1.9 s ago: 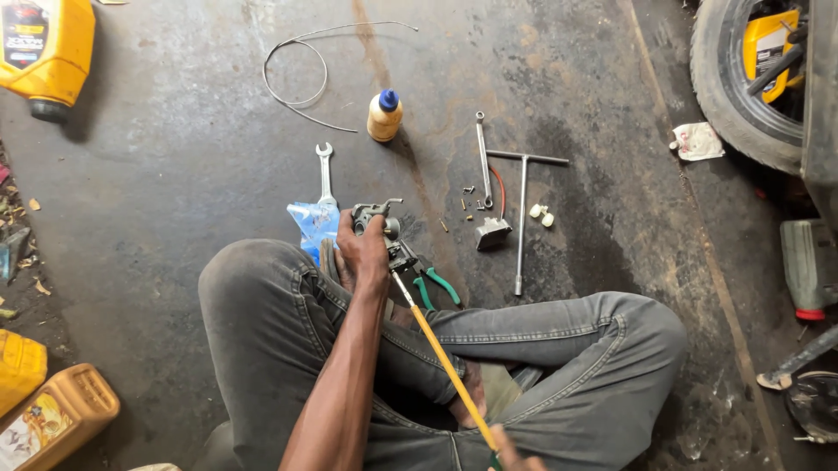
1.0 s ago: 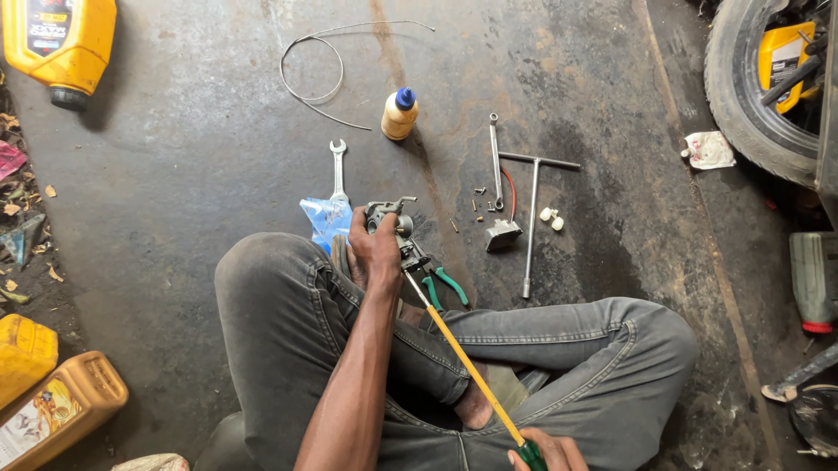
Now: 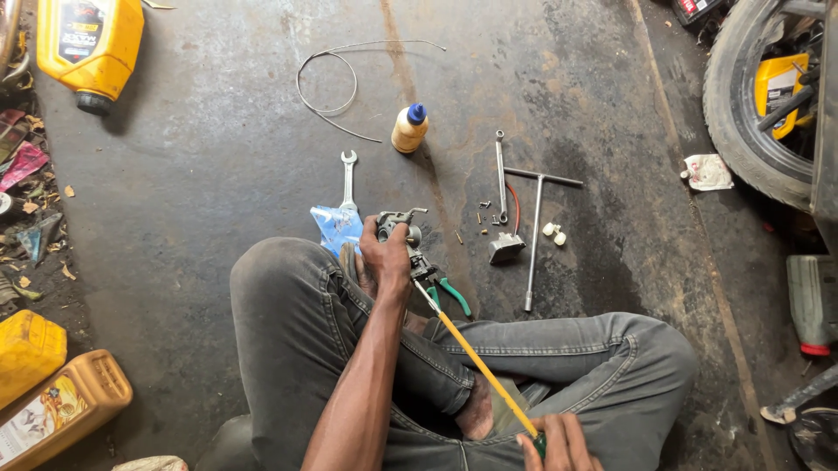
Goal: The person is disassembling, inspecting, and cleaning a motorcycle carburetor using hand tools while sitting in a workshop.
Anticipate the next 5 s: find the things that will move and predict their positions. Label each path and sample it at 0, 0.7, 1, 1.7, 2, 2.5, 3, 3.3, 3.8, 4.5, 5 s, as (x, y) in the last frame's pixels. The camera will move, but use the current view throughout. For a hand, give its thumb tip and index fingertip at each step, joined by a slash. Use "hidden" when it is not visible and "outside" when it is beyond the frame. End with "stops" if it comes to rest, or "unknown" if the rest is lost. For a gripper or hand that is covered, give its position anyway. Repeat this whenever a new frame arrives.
long yellow screwdriver with green handle: (486, 372) (472, 371) (468, 367) (452, 371) (447, 369) (447, 369) (445, 368) (447, 369) (460, 371) (433, 268) (441, 267)
right hand: (521, 434)/(536, 424) (504, 425)/(493, 429) (491, 423)/(497, 420) (480, 401)/(459, 401) (462, 407)/(455, 402) (460, 401)/(453, 401) (454, 399)/(449, 403) (463, 390)/(443, 393) (460, 399)/(454, 403) (428, 272)/(437, 280) (431, 266)/(438, 274)

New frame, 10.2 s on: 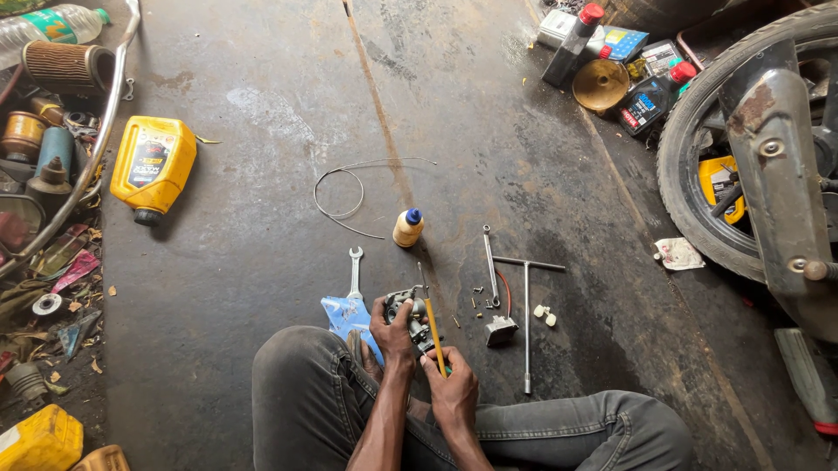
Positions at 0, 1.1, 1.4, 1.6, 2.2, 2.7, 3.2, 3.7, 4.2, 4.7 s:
long yellow screwdriver with green handle: (439, 355) (458, 360) (471, 359) (475, 361) (474, 367) (483, 365) (485, 368) stops
small metal carburetor jet: hidden hidden (443, 350) (450, 350) (443, 361) hidden hidden hidden (458, 369) (461, 363)
right hand: (424, 358)/(432, 360) (450, 357)/(449, 355) (457, 355)/(458, 354) (459, 357)/(458, 352) (454, 365)/(451, 362) (468, 360)/(459, 355) (467, 364)/(462, 364) stops

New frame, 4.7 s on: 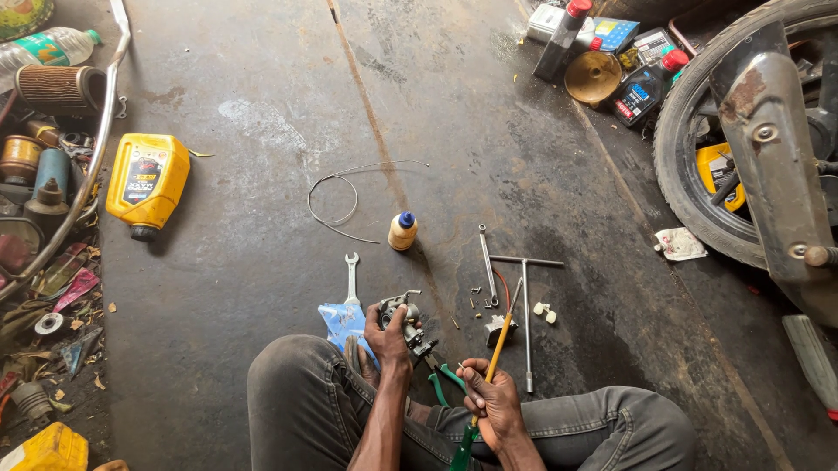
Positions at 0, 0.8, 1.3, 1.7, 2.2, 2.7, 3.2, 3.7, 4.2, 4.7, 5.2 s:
grey metal carburetor: (409, 327) (408, 328) (407, 326) (407, 327) (407, 312) (407, 309) (397, 309) (397, 301) (400, 304) (404, 304) (398, 302)
long yellow screwdriver with green handle: (491, 369) (494, 370) (501, 368) (515, 320) (489, 273) (476, 276) (496, 321) (468, 431) (465, 441) (467, 429) (464, 434)
small metal carburetor jet: (460, 366) (462, 364) (469, 356) (478, 315) (468, 295) (460, 276) (453, 260) stops
left hand: (402, 306)/(397, 306) (401, 306)/(395, 305) (401, 305)/(396, 305) (400, 305)/(395, 305) (401, 296)/(396, 295) (401, 292)/(397, 292) (393, 292)/(389, 290) (393, 284)/(389, 283) stops
right hand: (469, 369)/(465, 365) (469, 370)/(467, 366) (475, 366)/(475, 360) (487, 320)/(489, 313) (469, 277)/(473, 270) (460, 274)/(464, 271) (502, 308)/(487, 308) (479, 449)/(464, 448) (470, 456)/(455, 463) (473, 446)/(456, 455) (472, 451)/(456, 455)

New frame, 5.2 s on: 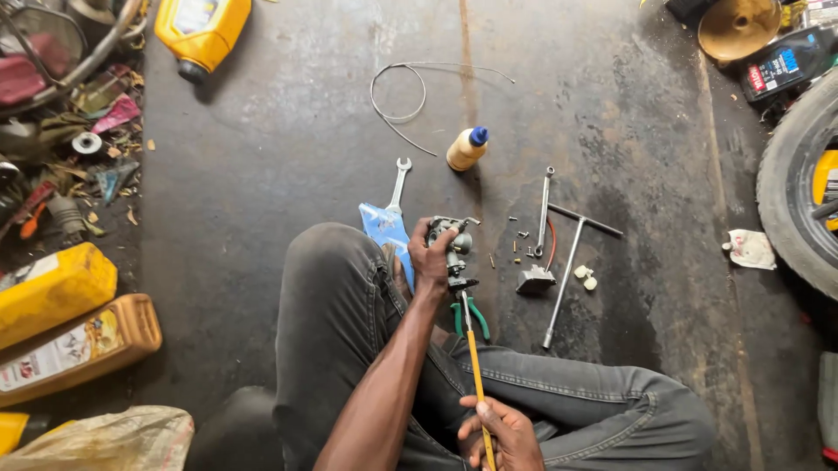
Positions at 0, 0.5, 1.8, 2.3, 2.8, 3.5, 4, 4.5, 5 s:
long yellow screwdriver with green handle: (479, 389) (483, 392) (493, 388) (491, 393) (489, 392) (492, 388) (506, 347) (494, 308) (495, 309)
right hand: (484, 406)/(466, 404) (487, 405)/(468, 403) (489, 399)/(490, 393) (486, 399)/(488, 394) (486, 393)/(484, 400) (475, 382)/(483, 391) (500, 322)/(483, 326) (477, 298)/(469, 306) (473, 299)/(470, 307)

